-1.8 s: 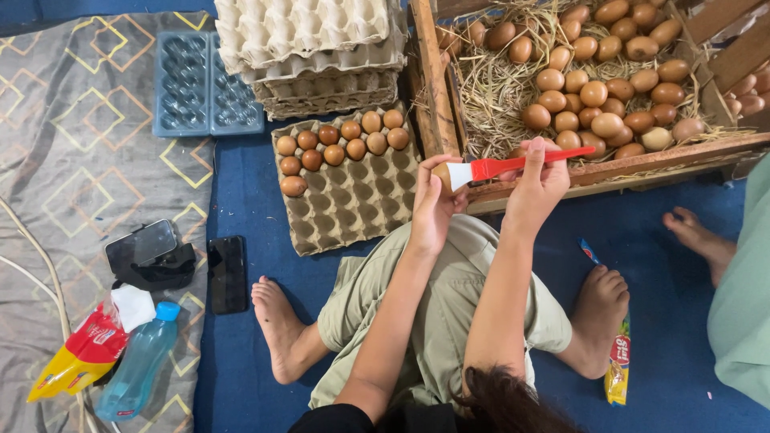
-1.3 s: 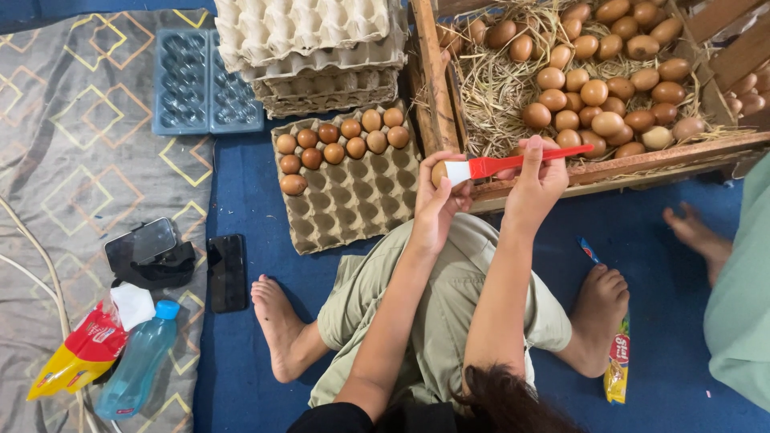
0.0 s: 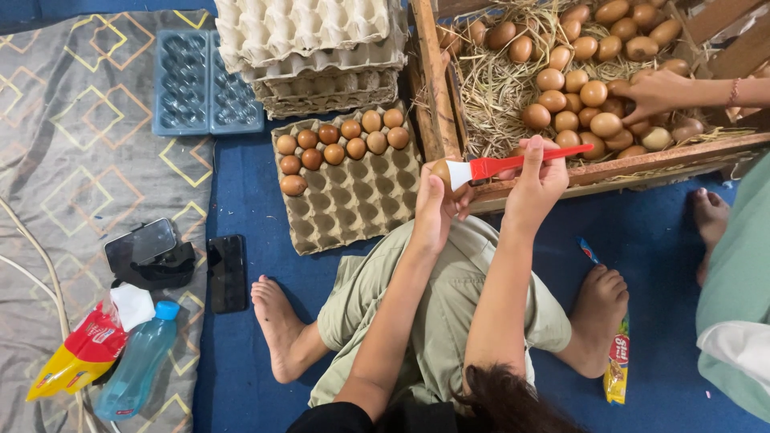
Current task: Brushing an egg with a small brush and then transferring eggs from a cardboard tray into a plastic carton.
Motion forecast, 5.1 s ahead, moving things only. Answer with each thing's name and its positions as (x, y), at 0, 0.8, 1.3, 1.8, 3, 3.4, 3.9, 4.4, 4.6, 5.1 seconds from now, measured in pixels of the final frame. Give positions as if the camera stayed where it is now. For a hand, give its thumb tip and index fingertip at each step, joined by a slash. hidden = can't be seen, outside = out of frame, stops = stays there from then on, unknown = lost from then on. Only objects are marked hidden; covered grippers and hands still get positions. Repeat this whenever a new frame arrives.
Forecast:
left hand: (430, 172)/(449, 163) (432, 177)/(445, 154) (438, 177)/(438, 154) (421, 177)/(443, 157) (421, 177)/(443, 151) (428, 179)/(452, 152) (438, 181)/(444, 157) (430, 183)/(455, 148) (421, 178)/(446, 154) (427, 177)/(444, 154)

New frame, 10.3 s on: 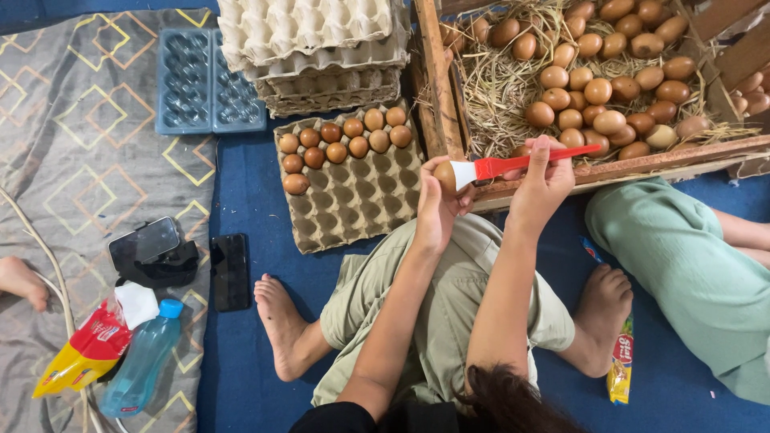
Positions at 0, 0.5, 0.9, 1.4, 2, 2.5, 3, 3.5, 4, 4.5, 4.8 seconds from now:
left hand: (427, 176)/(446, 156) (423, 174)/(450, 144) (456, 184)/(436, 159) (421, 179)/(454, 149) (434, 175)/(453, 154) (453, 181)/(444, 157) (417, 176)/(459, 156) (446, 179)/(455, 158) (438, 175)/(455, 158) (431, 172)/(457, 158) (437, 175)/(459, 148)

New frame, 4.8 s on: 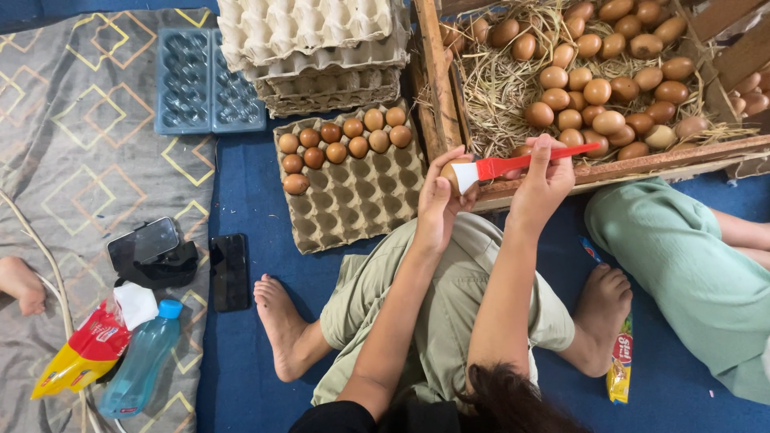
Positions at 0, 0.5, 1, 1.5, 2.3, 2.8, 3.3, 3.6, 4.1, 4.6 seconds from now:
left hand: (437, 175)/(458, 148) (447, 180)/(454, 156) (427, 173)/(441, 158) (421, 173)/(443, 157) (444, 177)/(445, 159) (451, 178)/(448, 156) (436, 175)/(452, 151) (452, 180)/(446, 159) (439, 179)/(449, 153) (449, 180)/(450, 159)

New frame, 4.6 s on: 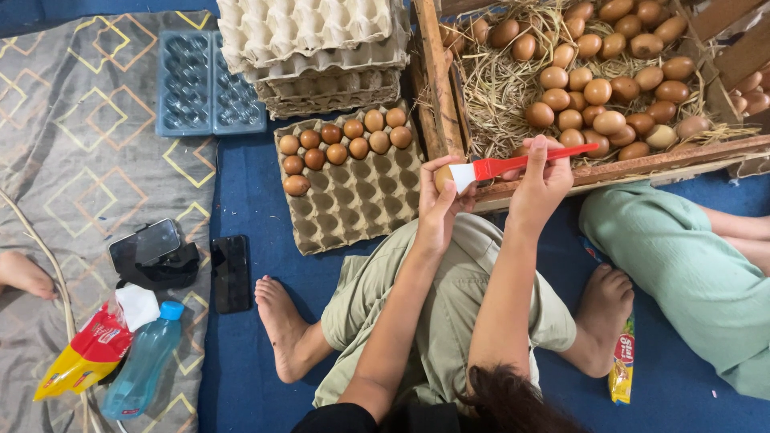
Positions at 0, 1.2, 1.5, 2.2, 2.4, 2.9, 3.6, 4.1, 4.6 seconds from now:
left hand: (449, 180)/(450, 158) (427, 177)/(455, 159) (435, 175)/(443, 157) (422, 174)/(444, 159) (428, 172)/(448, 159) (435, 175)/(452, 156) (427, 173)/(453, 151) (446, 179)/(454, 156) (430, 172)/(453, 155)

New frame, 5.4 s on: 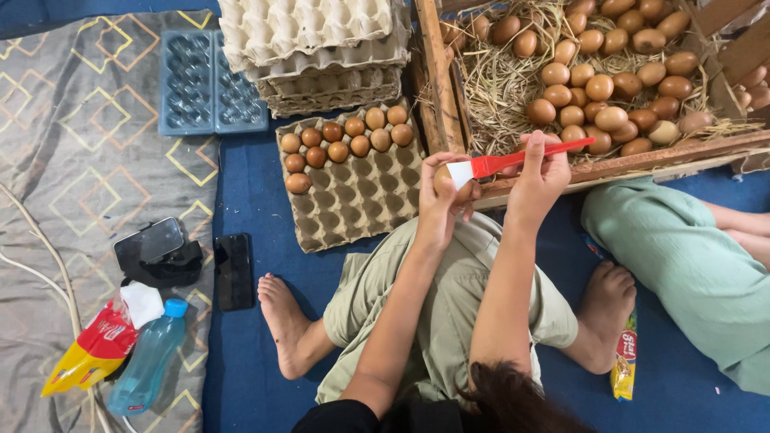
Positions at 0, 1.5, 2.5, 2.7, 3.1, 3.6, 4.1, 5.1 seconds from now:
brown egg: (446, 179) (329, 194) (343, 176) stops
red brush with white bristles: (520, 158) (522, 154) (375, 219) (365, 229) (361, 236) (365, 226) (366, 224) (360, 223)
clear plastic egg carton: (215, 83) (215, 83) (215, 83) (215, 83) (215, 83) (236, 65) (237, 54) (135, 16)
left hand: (442, 177)/(449, 155) (342, 188)/(319, 181) (260, 156)/(253, 131) (270, 142)/(265, 116) (280, 133)/(281, 121) (284, 146)/(283, 139) (278, 138)/(283, 133) (131, 73)/(126, 64)
right hand: (542, 133)/(526, 138) (537, 146)/(519, 144) (369, 222)/(372, 224) (360, 235)/(365, 236) (360, 236)/(365, 240) (358, 228)/(363, 233) (358, 227)/(365, 232) (356, 225)/(362, 225)

